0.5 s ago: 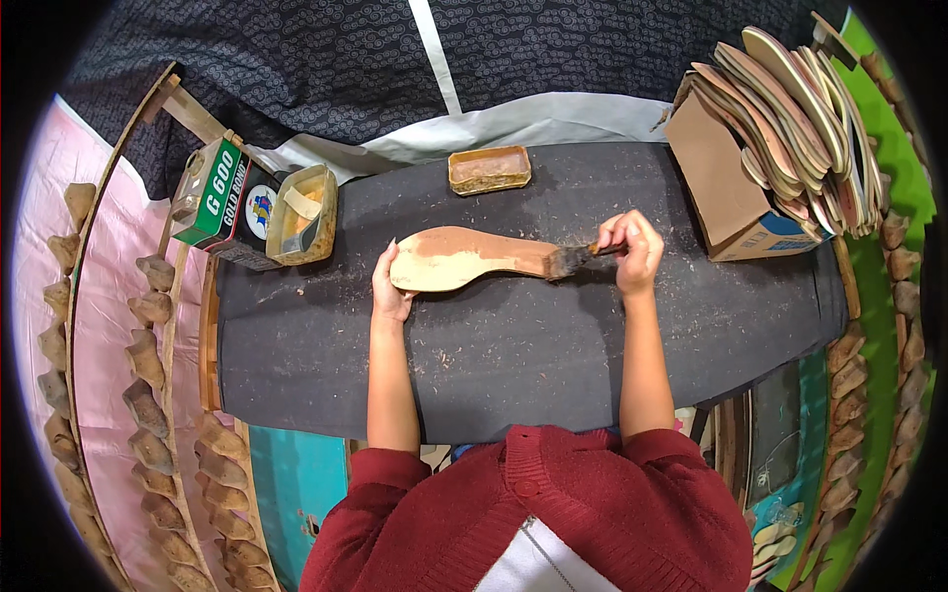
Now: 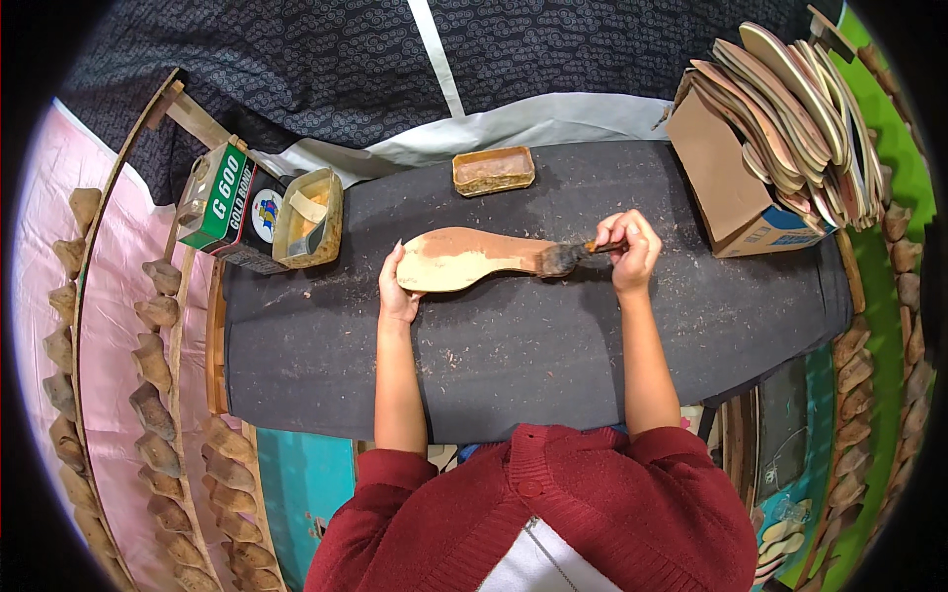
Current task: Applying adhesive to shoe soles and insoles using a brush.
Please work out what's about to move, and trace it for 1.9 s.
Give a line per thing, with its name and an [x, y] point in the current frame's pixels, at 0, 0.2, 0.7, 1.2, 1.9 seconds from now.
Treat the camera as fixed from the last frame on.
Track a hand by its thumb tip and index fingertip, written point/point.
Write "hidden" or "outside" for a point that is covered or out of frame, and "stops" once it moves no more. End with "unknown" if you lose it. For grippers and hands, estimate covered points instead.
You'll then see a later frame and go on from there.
dark glue brush: [576, 255] [604, 251] [603, 246] [512, 156] [504, 159]
right hand: [634, 222]/[619, 237] [653, 219]/[639, 233] [656, 215]/[641, 230] [554, 148]/[538, 150] [566, 153]/[547, 156]

